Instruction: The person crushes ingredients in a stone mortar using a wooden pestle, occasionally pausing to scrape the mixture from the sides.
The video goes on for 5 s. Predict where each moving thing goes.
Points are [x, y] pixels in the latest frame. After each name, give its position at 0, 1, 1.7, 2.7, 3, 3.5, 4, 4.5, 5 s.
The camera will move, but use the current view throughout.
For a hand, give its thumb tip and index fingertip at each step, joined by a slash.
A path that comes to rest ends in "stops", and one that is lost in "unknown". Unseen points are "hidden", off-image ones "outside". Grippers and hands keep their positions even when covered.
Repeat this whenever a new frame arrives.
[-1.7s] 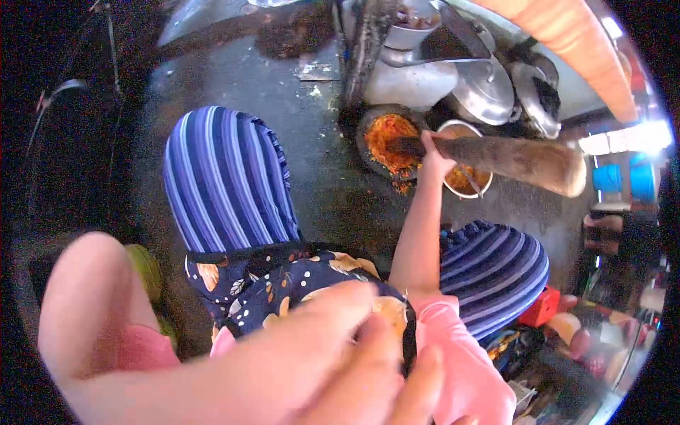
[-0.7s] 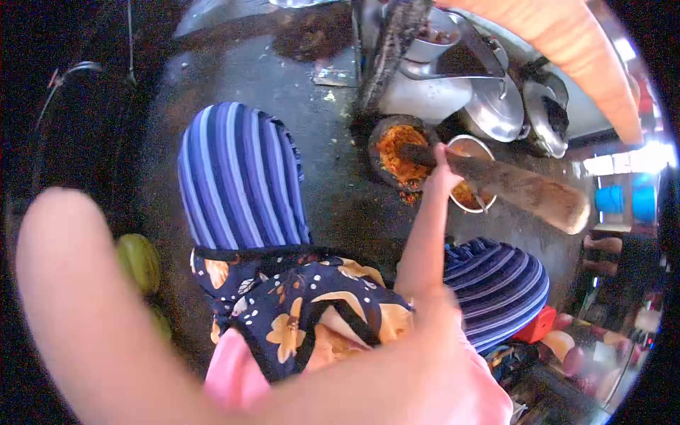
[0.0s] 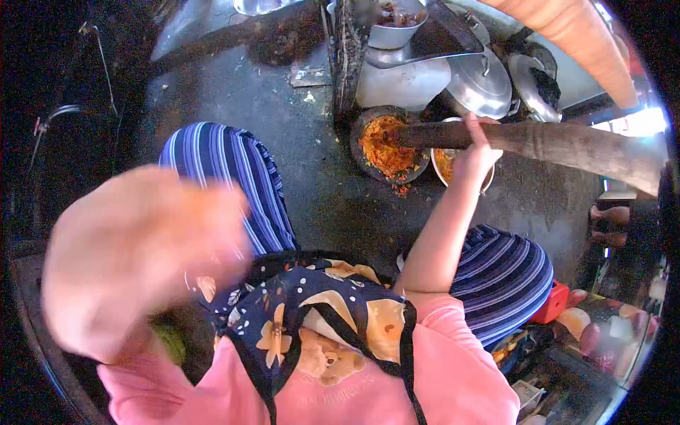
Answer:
long wooden pestle: [528, 139] [539, 148] [486, 171] [484, 143] [538, 130] [533, 142] [534, 151] stops
left hand: [200, 299]/[233, 263] [235, 134]/[218, 130] [241, 128]/[220, 129] [242, 128]/[222, 129] [236, 131]/[223, 130] [238, 130]/[221, 130] [242, 128]/[225, 129] stops
right hand: [463, 115]/[476, 118] [473, 119]/[485, 122] [434, 138]/[454, 138] [418, 133]/[431, 132] [462, 106]/[474, 112] [462, 111]/[473, 113] [472, 122]/[484, 123] [477, 125]/[488, 128] [479, 127]/[483, 130]

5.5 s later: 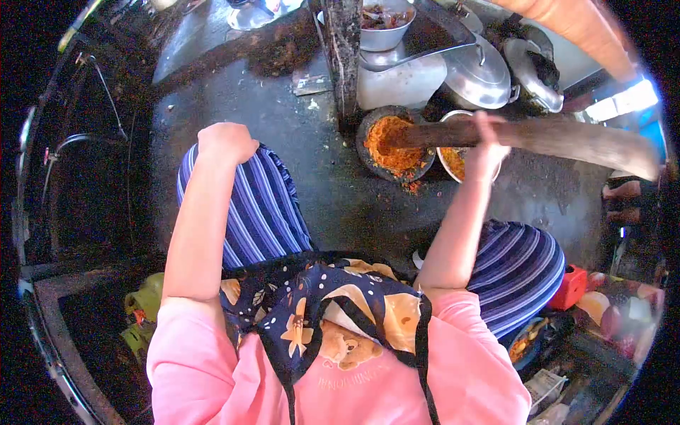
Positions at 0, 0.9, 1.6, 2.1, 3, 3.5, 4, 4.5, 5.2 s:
long wooden pestle: [526, 134] [526, 125] [484, 124] [480, 142] [488, 123] [493, 124] [490, 115] [483, 131] [525, 143]
left hand: [252, 143]/[238, 142] [249, 145]/[238, 142] [279, 193]/[293, 175] [320, 379]/[358, 355] outside/[394, 405] [361, 418]/[415, 383] [220, 186]/[207, 152] [240, 146]/[223, 146] [252, 141]/[234, 141]
right hand: [472, 117]/[483, 118] [468, 111]/[479, 113] [421, 126]/[434, 125] [419, 126]/[438, 120] [423, 114]/[437, 113] [434, 120]/[452, 117] [434, 119]/[448, 118] [419, 120]/[433, 121] [459, 116]/[470, 120]

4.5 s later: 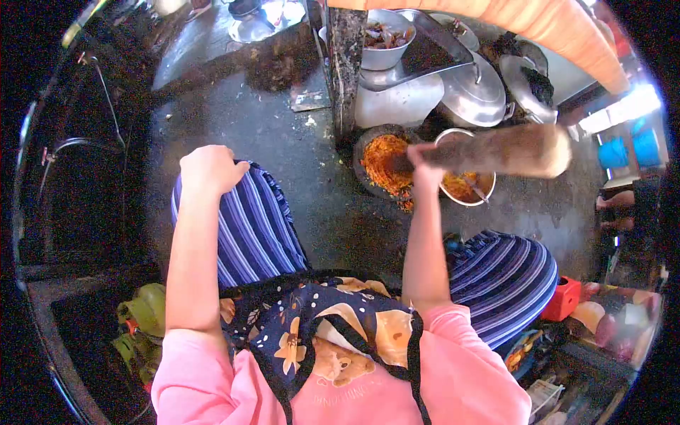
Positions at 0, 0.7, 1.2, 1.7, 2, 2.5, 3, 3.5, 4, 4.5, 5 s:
long wooden pestle: [480, 153] [520, 165] [525, 163] [514, 160] [482, 154] [471, 153] [477, 175] [481, 185] [484, 188] [481, 186] [482, 183]
right hand: [417, 142]/[431, 143] [457, 140]/[468, 143] [466, 143]/[477, 146] [457, 146]/[470, 142] [433, 149]/[450, 139] [421, 147]/[432, 144] [415, 153]/[433, 148] [426, 159]/[439, 157] [434, 163]/[447, 160] [436, 159]/[450, 157] [431, 161]/[452, 154]

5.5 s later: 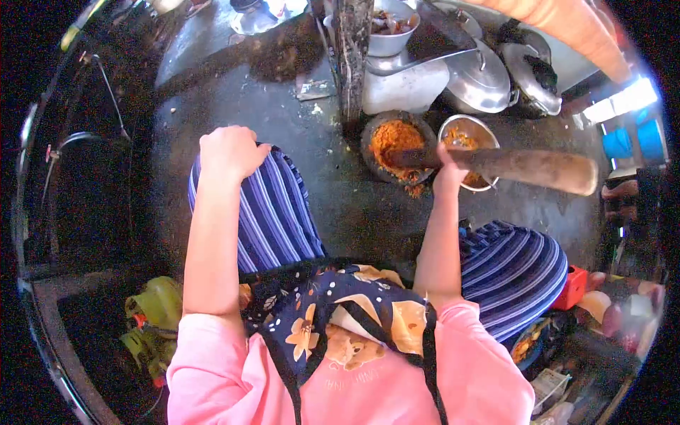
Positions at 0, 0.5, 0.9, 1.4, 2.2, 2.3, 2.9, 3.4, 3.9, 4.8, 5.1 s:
long wooden pestle: [492, 163] [487, 153] [479, 134] [481, 141] [496, 116] [495, 129] [490, 157] [489, 170] [489, 170] [493, 139] [527, 121]
left hand: [263, 146]/[247, 145] [264, 147]/[248, 147] [260, 148]/[245, 147] [259, 149]/[245, 146] [415, 347]/[441, 308] [391, 339]/[409, 299] [231, 182]/[230, 149] [243, 155]/[231, 136] [252, 153]/[242, 135] stops
right hand: [441, 141]/[461, 136] [427, 138]/[442, 134] [423, 135]/[436, 132] [423, 137]/[436, 135] [438, 109]/[448, 105] [428, 119]/[443, 114] [428, 131]/[438, 130] [440, 138]/[455, 136] [443, 140]/[458, 138] [444, 134]/[458, 129] [461, 112]/[470, 114]

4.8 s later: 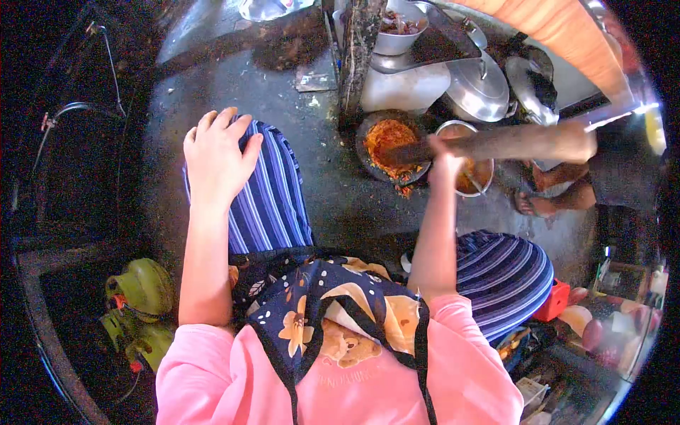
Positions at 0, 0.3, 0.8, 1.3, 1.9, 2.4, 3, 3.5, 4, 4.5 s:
long wooden pestle: [490, 145] [525, 129] [519, 118] [499, 109] [505, 129] [497, 129] [473, 138] [473, 154] [475, 164] [476, 169]
left hand: [253, 135]/[244, 117] [255, 137]/[246, 119] [253, 138]/[243, 120] [419, 313]/[437, 292] [397, 371]/[423, 343] [322, 323]/[338, 296] [230, 145]/[228, 125] [254, 140]/[249, 136] [254, 143]/[248, 136] [258, 145]/[251, 136]
right hand: [443, 136]/[456, 133] [462, 115]/[470, 118] [439, 118]/[454, 118] [422, 112]/[437, 108] [429, 116]/[441, 117] [432, 123]/[448, 117] [416, 132]/[430, 130] [418, 134]/[434, 127] [425, 138]/[438, 137] [432, 140]/[445, 141]

